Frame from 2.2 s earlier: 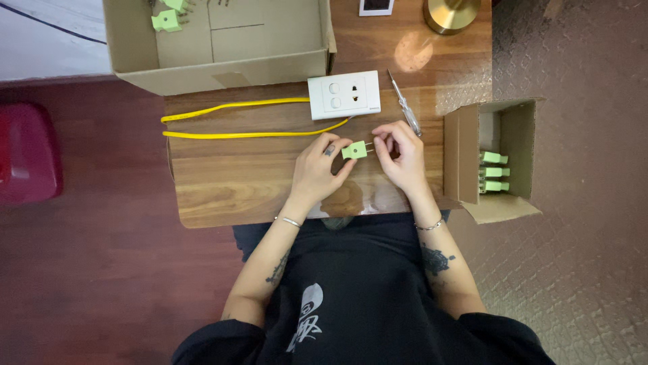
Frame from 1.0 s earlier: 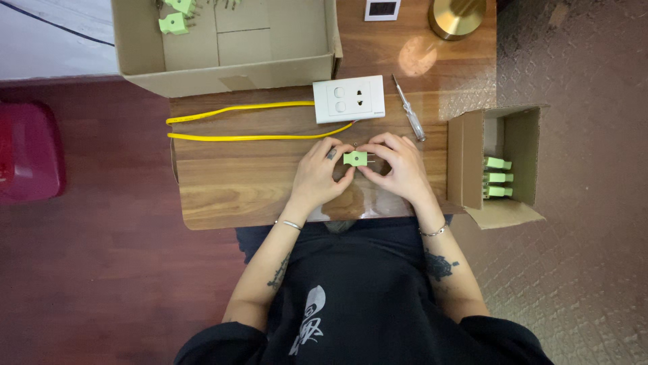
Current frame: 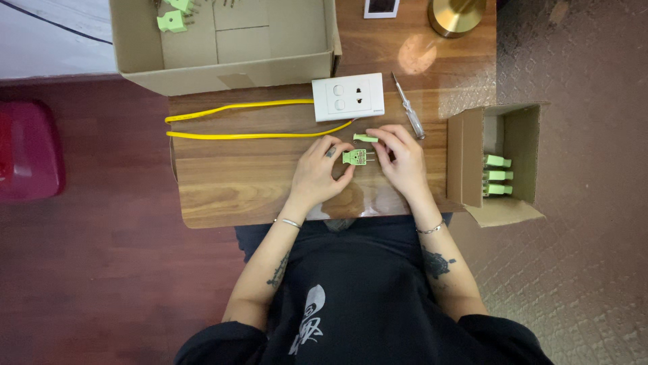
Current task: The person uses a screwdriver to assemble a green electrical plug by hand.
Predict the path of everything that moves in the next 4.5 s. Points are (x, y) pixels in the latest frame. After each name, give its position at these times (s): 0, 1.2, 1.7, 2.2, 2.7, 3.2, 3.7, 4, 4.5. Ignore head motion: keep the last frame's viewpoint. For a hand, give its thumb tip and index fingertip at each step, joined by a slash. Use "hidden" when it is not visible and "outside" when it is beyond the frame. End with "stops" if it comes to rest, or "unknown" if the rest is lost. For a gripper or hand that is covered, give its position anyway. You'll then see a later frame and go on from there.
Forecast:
right hand: (375, 143)/(368, 133) (376, 139)/(371, 130) (380, 141)/(375, 132) (378, 148)/(375, 145) (371, 152)/(371, 152) (372, 152)/(371, 153) (380, 148)/(380, 148) (380, 148)/(380, 146) (370, 162)/(371, 158)

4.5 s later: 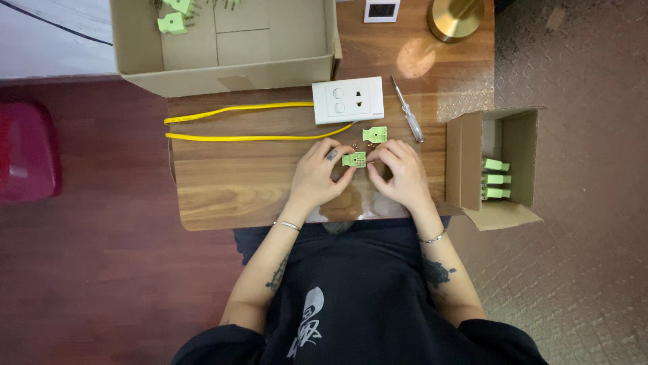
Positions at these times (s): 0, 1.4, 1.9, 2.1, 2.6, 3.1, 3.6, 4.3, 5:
yellow cable: (245, 137) (245, 137) (245, 137) (245, 137) (245, 137) (245, 152) stops
left hand: (351, 170)/(352, 153) (352, 170)/(352, 153) (351, 171)/(351, 154) (351, 170)/(352, 152) (333, 143)/(341, 133) (332, 155)/(331, 153) (333, 162)/(339, 166) (338, 163)/(338, 162) (340, 160)/(340, 161)

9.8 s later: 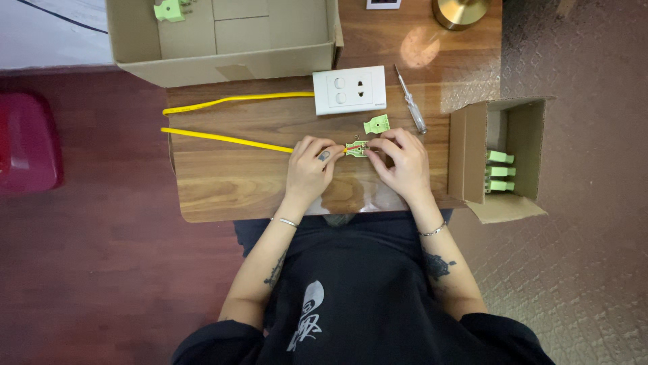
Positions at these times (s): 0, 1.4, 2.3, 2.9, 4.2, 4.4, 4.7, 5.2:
green plug cover half: (377, 125) (383, 128) (380, 129) (364, 141) (358, 152) stops
left hand: (341, 150)/(343, 149) (342, 152)/(343, 151) (341, 151)/(343, 150) (341, 151)/(343, 150) (346, 156)/(347, 147) (354, 160)/(356, 146) (354, 159)/(355, 148) (356, 151)/(354, 149)
right hand: (368, 151)/(369, 145) (389, 133)/(388, 119) (381, 138)/(387, 121) (366, 150)/(368, 129) (361, 160)/(361, 145) (361, 161)/(361, 150) (364, 156)/(363, 147) (366, 157)/(366, 152)

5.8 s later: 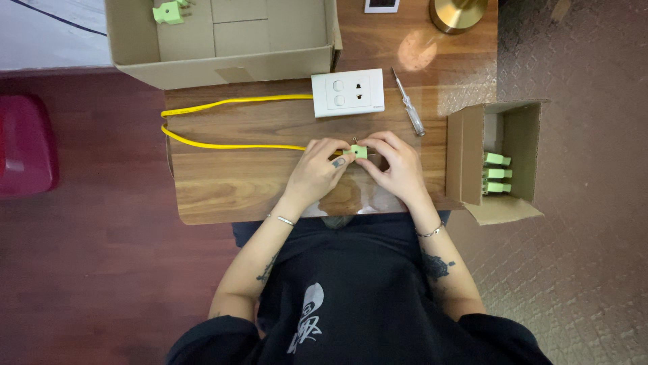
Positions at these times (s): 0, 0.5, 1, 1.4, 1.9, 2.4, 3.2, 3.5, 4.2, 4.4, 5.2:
green plug base half: (357, 152) (356, 154) (354, 154) (353, 153) (354, 153) (358, 152) (359, 153) (359, 152) (357, 153) (358, 153) (352, 138)
left hand: (348, 160)/(348, 161) (346, 150)/(347, 149) (341, 145)/(341, 146) (342, 144)/(341, 141) (343, 142)/(337, 140) (349, 155)/(345, 151) (351, 160)/(350, 153) (351, 163)/(350, 158) (347, 160)/(353, 155) (346, 159)/(353, 155) (351, 151)/(349, 138)
right hand: (358, 159)/(358, 144) (358, 161)/(359, 146) (358, 161)/(359, 146) (356, 160)/(358, 145) (356, 160)/(359, 145) (358, 160)/(359, 145) (357, 159)/(359, 145) (357, 159)/(359, 144) (358, 161)/(358, 146) (360, 162)/(359, 144) (377, 139)/(373, 135)

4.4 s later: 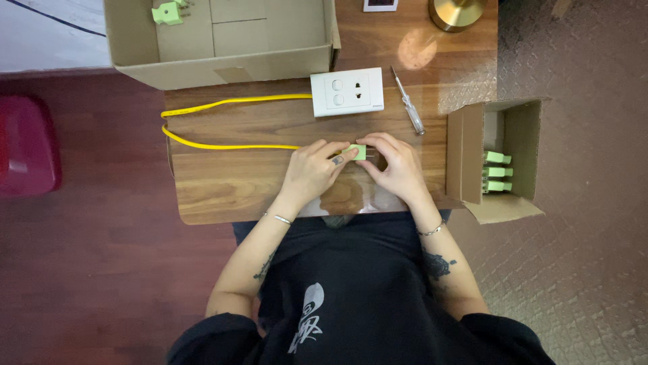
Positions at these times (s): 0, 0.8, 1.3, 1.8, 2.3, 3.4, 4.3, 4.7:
green plug base half: (357, 152) (352, 138) (351, 131) stops
clear-handled screwdriver: (407, 101) (407, 101) (407, 101) (407, 101) (407, 101) (407, 101) (407, 102) (416, 123)
left hand: (346, 159)/(353, 154) (350, 150)/(348, 137) (347, 140)/(349, 132) stops
right hand: (359, 161)/(358, 143) (376, 138)/(372, 134) (368, 139)/(366, 137) (362, 140)/(359, 141) (363, 136)/(360, 138) (356, 132)/(354, 133) (407, 121)/(419, 117) (417, 133)/(424, 128)

